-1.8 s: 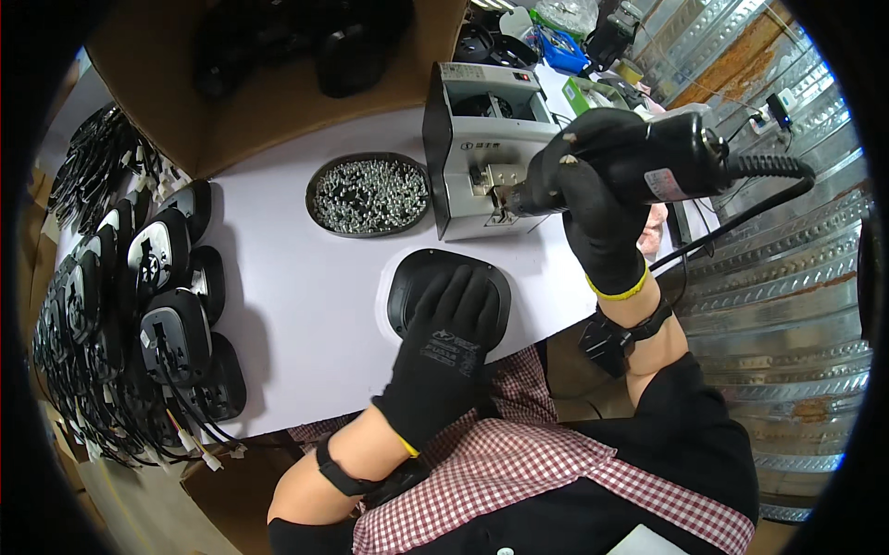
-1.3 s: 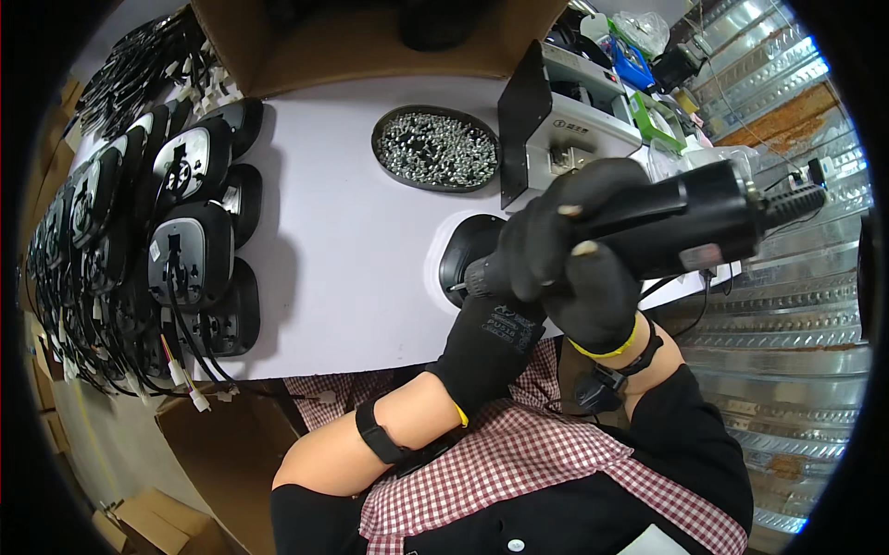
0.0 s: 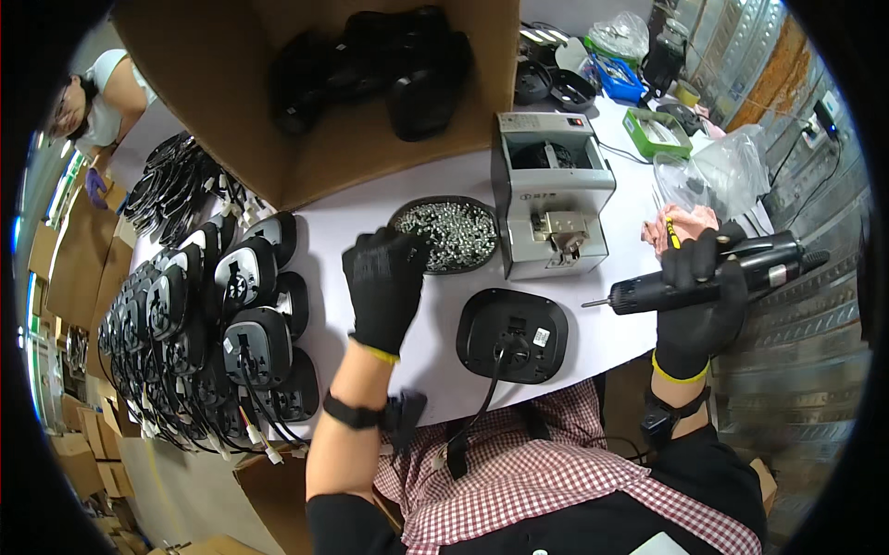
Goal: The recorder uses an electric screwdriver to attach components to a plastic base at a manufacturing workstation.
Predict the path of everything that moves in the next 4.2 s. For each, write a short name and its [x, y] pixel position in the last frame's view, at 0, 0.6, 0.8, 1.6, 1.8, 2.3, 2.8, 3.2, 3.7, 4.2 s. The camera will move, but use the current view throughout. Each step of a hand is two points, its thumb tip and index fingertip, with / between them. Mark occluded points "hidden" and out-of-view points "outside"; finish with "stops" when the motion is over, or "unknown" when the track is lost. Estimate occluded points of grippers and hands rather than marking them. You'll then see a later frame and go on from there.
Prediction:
black electric screwdriver: [708, 275] [688, 281] [686, 288] [659, 321] [651, 305] [597, 279] [537, 246] [545, 261] [683, 289] [693, 284]
small silver screw: hidden hidden hidden [506, 343] [505, 326] [486, 318] hidden hidden hidden hidden
left hand: [422, 251]/[420, 249] [418, 228]/[411, 222] [434, 246]/[424, 232] [484, 339]/[488, 327] [499, 343]/[464, 307] [509, 351]/[484, 345] [512, 349]/[488, 349] [508, 346]/[485, 342] [502, 399]/[519, 297] [527, 359]/[536, 323]
right hand: [734, 263]/[726, 234] [711, 280]/[702, 242] [710, 283]/[697, 247] [719, 322]/[706, 275] [721, 299]/[702, 244] [622, 275]/[599, 234] [508, 260]/[509, 235] [523, 281]/[506, 236] [713, 281]/[695, 232] [706, 262]/[694, 246]

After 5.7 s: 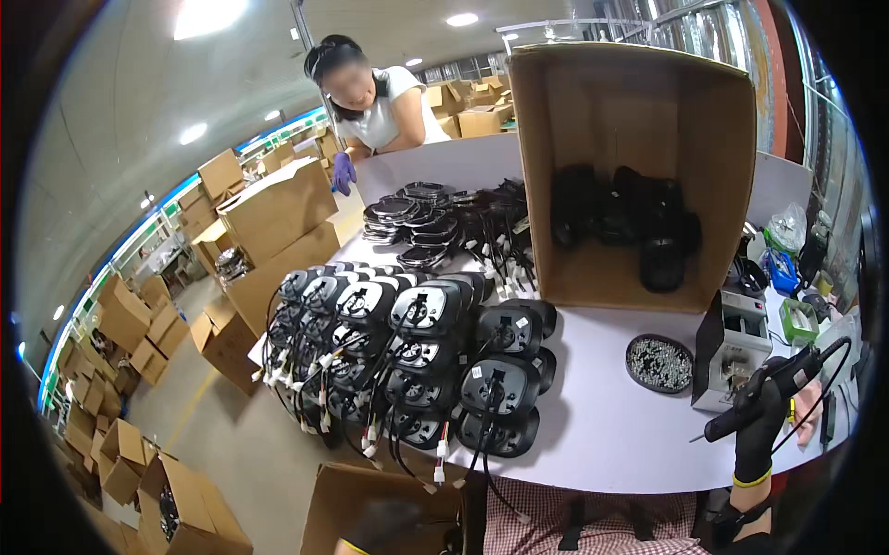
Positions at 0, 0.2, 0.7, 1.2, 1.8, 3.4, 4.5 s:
black electric screwdriver: [764, 395] [762, 391] [766, 391] [783, 392] [780, 361] [775, 356] [730, 349]
black plastic base with cable: [499, 387] [499, 387] [496, 384] [500, 383] [650, 428] [671, 442] [671, 441]
left hand: [419, 521]/[416, 512] [447, 412]/[463, 355] [477, 407]/[496, 351] [502, 407]/[530, 348] [639, 455]/[657, 399] [665, 462]/[672, 410] [671, 452]/[674, 420]
right hand: [768, 380]/[771, 359] [764, 373]/[765, 356] [778, 373]/[774, 355] [788, 376]/[789, 360] [758, 381]/[753, 372] [756, 352]/[763, 327] [704, 370]/[701, 356]

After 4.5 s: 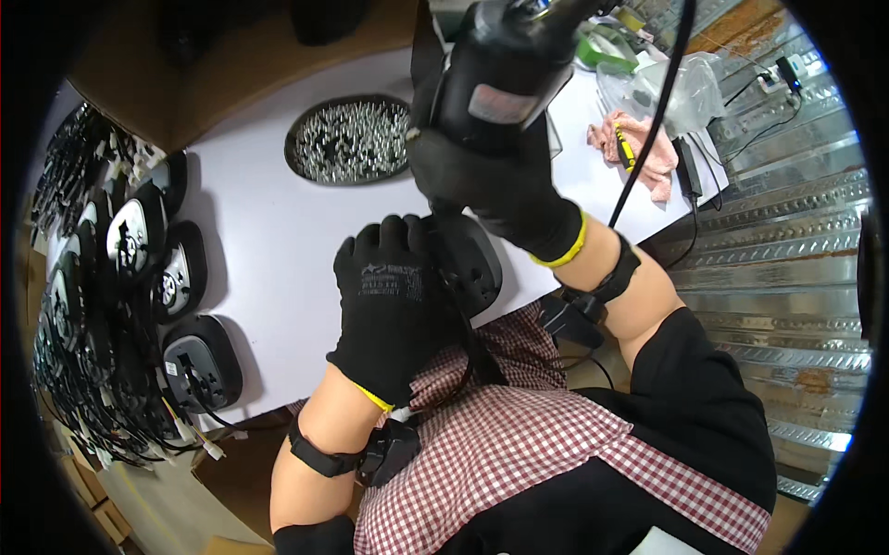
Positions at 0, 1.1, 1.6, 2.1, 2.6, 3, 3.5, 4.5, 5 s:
black electric screwdriver: [486, 97] [665, 204] [660, 223] [634, 239] [620, 243] [793, 215] [828, 204] [794, 226] [793, 221]
black plastic base with cable: [440, 271] [439, 248] [442, 247] [445, 251] [441, 244] [438, 251] [438, 246] [442, 269] [436, 265]
left hand: [449, 286]/[429, 237] [452, 297]/[426, 203] [450, 303]/[422, 207] [455, 290]/[424, 203] [450, 285]/[419, 201] [452, 290]/[427, 228] [457, 286]/[431, 215] [429, 341]/[409, 240] [479, 343]/[459, 173]
right hand: [420, 161]/[412, 127] [629, 196]/[616, 155] [637, 229]/[623, 171] [573, 279]/[572, 225] [545, 283]/[561, 247] [808, 256]/[763, 170] [827, 236]/[803, 91] [796, 243]/[784, 117] [794, 241]/[779, 119]

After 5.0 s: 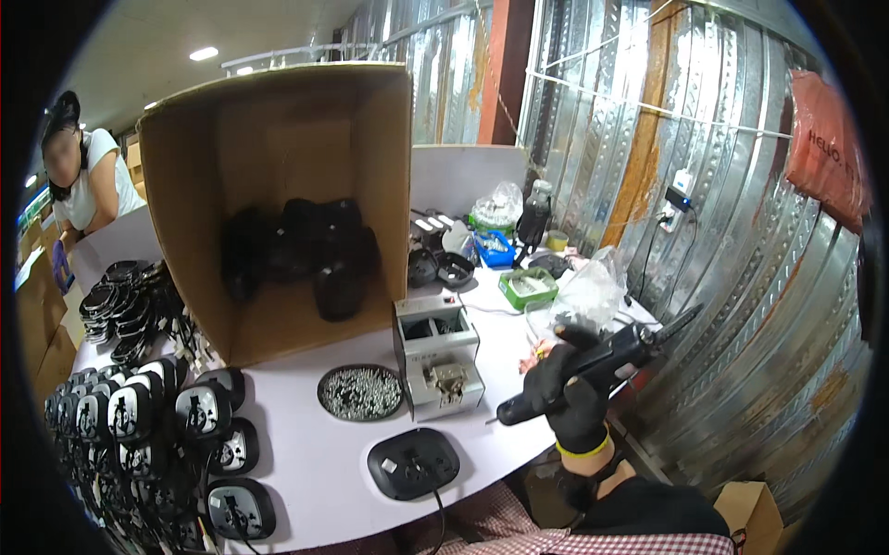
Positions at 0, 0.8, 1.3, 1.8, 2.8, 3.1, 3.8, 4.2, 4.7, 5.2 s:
black electric screwdriver: [578, 375] [566, 373] [566, 371] [551, 373] [563, 367] [566, 368] [573, 376] [581, 379] [590, 392] [589, 388]
left hand: [421, 485]/[398, 413] [399, 435]/[331, 339] [334, 423]/[243, 325] [188, 424]/[120, 337] unknown
right hand: [573, 386]/[559, 325] [547, 383]/[536, 329] [547, 381]/[537, 328] [535, 380]/[527, 331] [560, 362]/[552, 318] [562, 364]/[555, 322] [573, 372]/[565, 327] [582, 374]/[569, 331] [596, 392]/[575, 349] [588, 387]/[573, 344]

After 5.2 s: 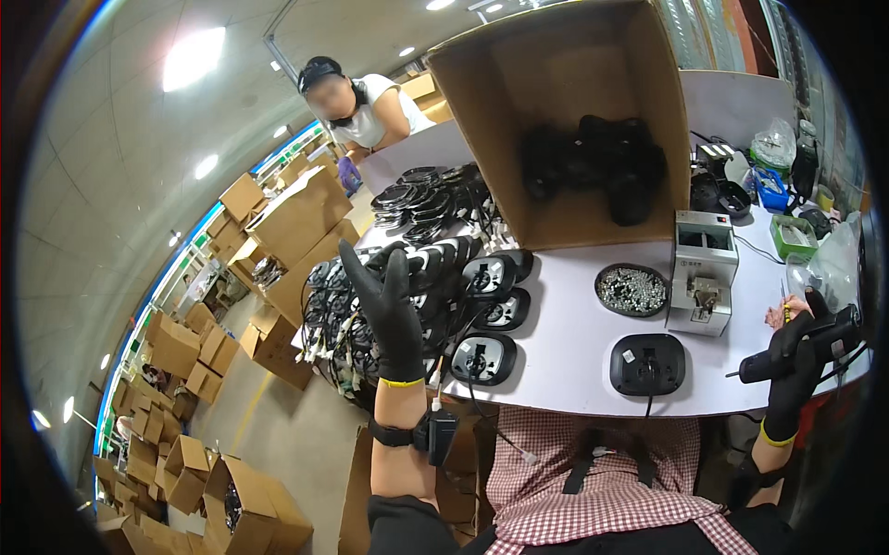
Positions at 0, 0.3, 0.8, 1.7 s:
black electric screwdriver: [803, 347] [797, 346] [793, 341] [782, 330]
left hand: [395, 260]/[351, 245] [440, 276]/[396, 252] [566, 335]/[522, 292] [578, 371]/[549, 334]
right hand: [802, 341]/[805, 293] [791, 341]/[795, 291] [790, 329]/[794, 282] [771, 318]/[777, 276]

